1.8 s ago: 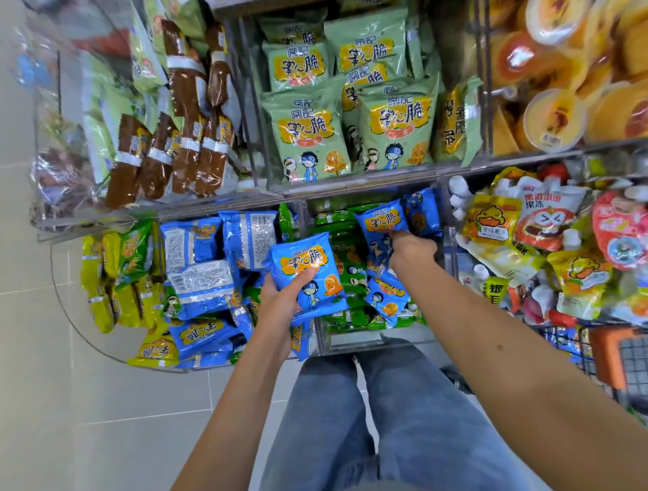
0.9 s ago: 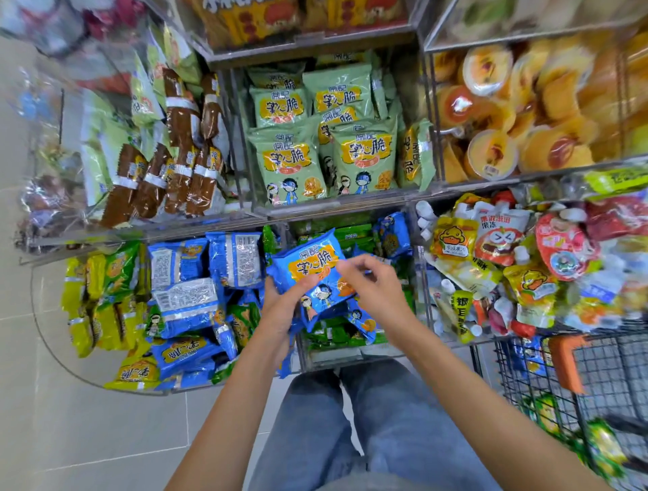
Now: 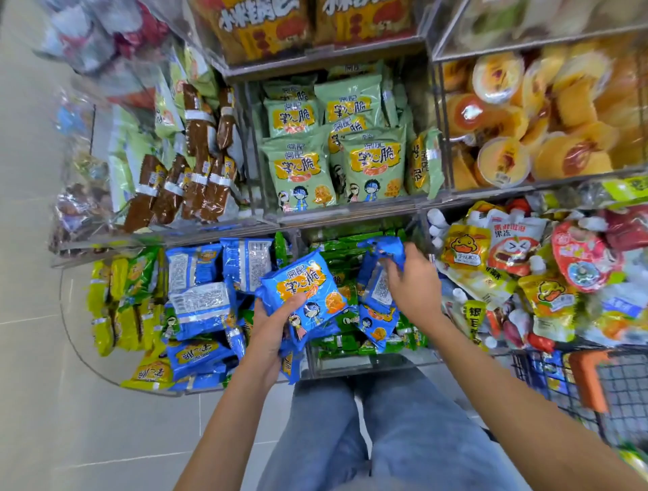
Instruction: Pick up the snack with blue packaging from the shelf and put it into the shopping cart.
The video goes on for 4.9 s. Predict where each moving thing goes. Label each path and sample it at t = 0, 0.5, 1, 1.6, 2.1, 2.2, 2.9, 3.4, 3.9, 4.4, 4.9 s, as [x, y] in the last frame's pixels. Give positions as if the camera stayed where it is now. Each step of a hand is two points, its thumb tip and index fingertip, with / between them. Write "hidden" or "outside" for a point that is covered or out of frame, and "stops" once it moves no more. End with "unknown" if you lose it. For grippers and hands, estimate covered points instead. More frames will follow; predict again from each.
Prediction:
blue snack packet: [306, 297] [319, 343] [568, 437] outside outside outside outside [609, 365] outside outside hidden
blue snack packet: hidden hidden hidden hidden hidden hidden outside outside outside [645, 388] [638, 369]
blue snack packet: [388, 251] [444, 397] outside outside [598, 361] [596, 360] outside hidden hidden hidden hidden
blue snack packet: hidden hidden hidden hidden hidden hidden hidden hidden [593, 287] [583, 318] [606, 336]
left hand: [307, 300]/[280, 288] [317, 362]/[297, 302] [565, 441]/[560, 408] outside outside outside outside outside outside outside outside
right hand: [389, 255]/[401, 251] [451, 396]/[445, 385] outside outside [593, 364]/[588, 373] [590, 366]/[589, 373] outside [604, 370]/[611, 371] outside outside outside

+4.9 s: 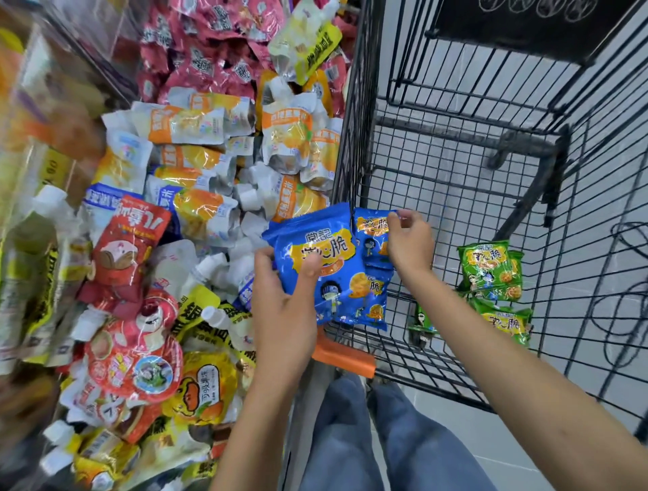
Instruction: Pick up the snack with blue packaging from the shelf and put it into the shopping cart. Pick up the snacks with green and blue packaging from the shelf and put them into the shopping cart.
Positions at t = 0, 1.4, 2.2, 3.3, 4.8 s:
blue snack packet: [322, 263] [362, 293] stops
left hand: [319, 243]/[304, 247] [336, 350]/[324, 309] outside outside outside
right hand: [391, 211]/[392, 213] [402, 327]/[413, 297] outside outside outside

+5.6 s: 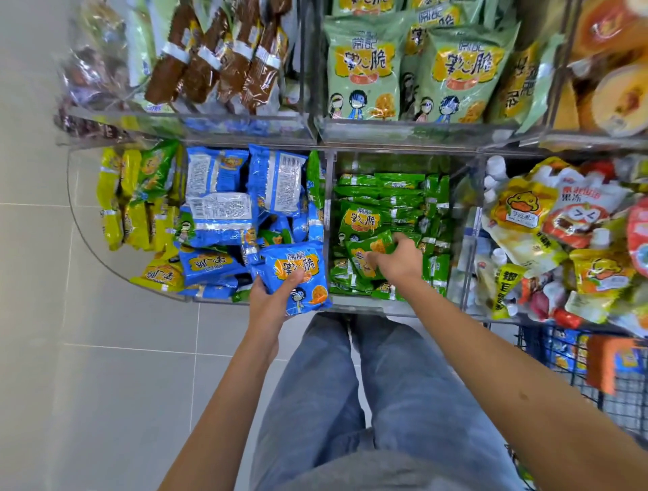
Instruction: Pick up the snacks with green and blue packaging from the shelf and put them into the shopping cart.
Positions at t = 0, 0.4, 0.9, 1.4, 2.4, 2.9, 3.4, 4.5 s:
blue snack packet: [296, 277] [303, 265] [263, 258] [257, 258] [446, 304] outside outside outside
green snack packet: [371, 254] [359, 243] [308, 261] [306, 265] [451, 368] outside outside [624, 423]
green snack packet: [360, 221] [360, 221] [360, 221] [362, 222] outside outside [562, 414] [631, 446]
left hand: [301, 269]/[287, 266] [305, 253]/[296, 259] [303, 264]/[290, 257] [305, 267]/[292, 257] [461, 370]/[442, 343] outside outside outside
right hand: [363, 252]/[394, 234] [370, 242]/[381, 245] [353, 230]/[352, 240] [353, 225]/[381, 225] outside outside [574, 421]/[572, 435] [645, 428]/[626, 434]

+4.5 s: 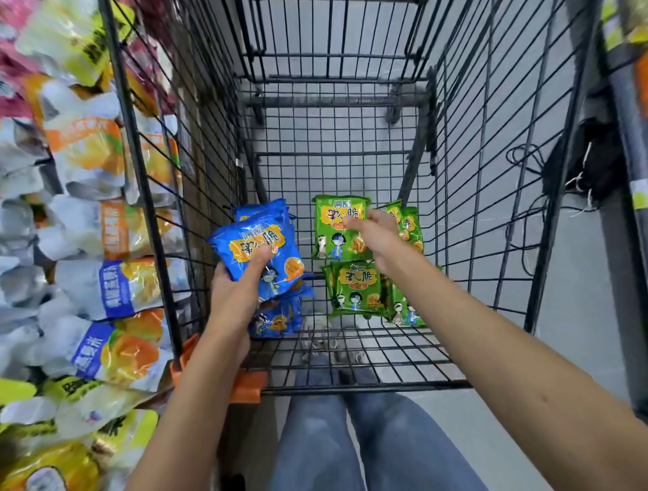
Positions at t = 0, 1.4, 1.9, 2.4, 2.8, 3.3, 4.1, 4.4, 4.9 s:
blue snack packet: hidden [239, 245] [264, 286] [280, 270] [270, 298] [268, 282] stops
blue snack packet: [260, 255] [278, 254] [257, 227] [259, 228] [259, 228] [259, 228] [259, 228] [259, 228] hidden
green snack packet: [341, 228] [360, 234] [360, 234] [360, 234] [360, 234] [360, 234] [360, 234] [360, 234] hidden
left hand: [267, 246]/[257, 246] [245, 238]/[269, 244] [247, 280]/[241, 270] [255, 258]/[246, 245] [217, 321]/[152, 292] [215, 349]/[168, 304] outside outside outside
right hand: [338, 218]/[358, 211] [290, 244]/[290, 239] [254, 223]/[278, 224] [271, 263]/[274, 254] [253, 305]/[277, 289] [279, 306]/[292, 287] outside outside outside

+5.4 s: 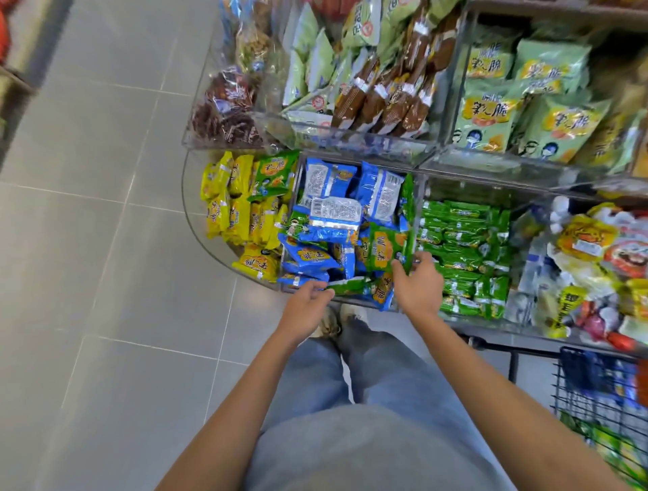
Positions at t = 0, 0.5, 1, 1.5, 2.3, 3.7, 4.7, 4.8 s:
green snack packet: [385, 249] [298, 265] [288, 287] [293, 274] [270, 275] [301, 313] [313, 296] [317, 294]
green snack packet: [349, 286] [345, 289] [357, 283] [348, 241] [277, 265] [256, 285] [273, 264] [274, 259]
blue snack packet: [334, 219] [334, 219] [334, 219] [334, 219] [336, 208] [293, 274] [311, 260] [314, 256]
left hand: [330, 287]/[330, 284] [293, 258]/[291, 252] [285, 275]/[284, 272] [281, 257]/[288, 258] [277, 257]/[267, 255] [288, 278]/[279, 277] [307, 259]/[296, 257] [310, 257]/[298, 253]
right hand: [394, 259]/[413, 256] [339, 301]/[349, 278] [362, 280]/[365, 271] [358, 250]/[366, 229] [335, 234]/[345, 191] [354, 260]/[381, 253] [412, 231]/[412, 236] [422, 234]/[421, 238]

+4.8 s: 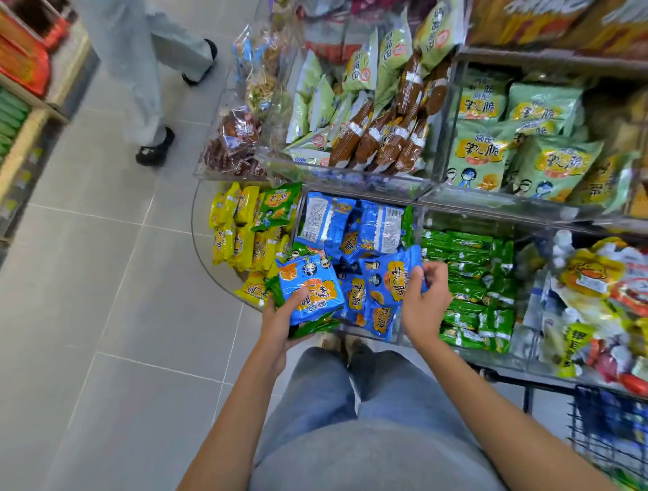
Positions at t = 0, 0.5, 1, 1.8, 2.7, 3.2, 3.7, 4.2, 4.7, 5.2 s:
green snack packet: [314, 325] [321, 335] [483, 440] outside outside outside outside outside outside outside
green snack packet: [274, 288] [302, 268] [472, 318] outside outside outside outside outside outside outside
blue snack packet: [311, 288] [341, 301] [561, 459] outside outside outside outside outside stops
blue snack packet: [392, 275] [434, 363] outside outside outside stops
left hand: [306, 289]/[296, 283] [334, 302]/[335, 283] [544, 458]/[522, 412] outside outside outside outside outside outside outside
right hand: [418, 268]/[416, 272] [465, 361]/[454, 354] outside outside outside outside outside outside outside outside

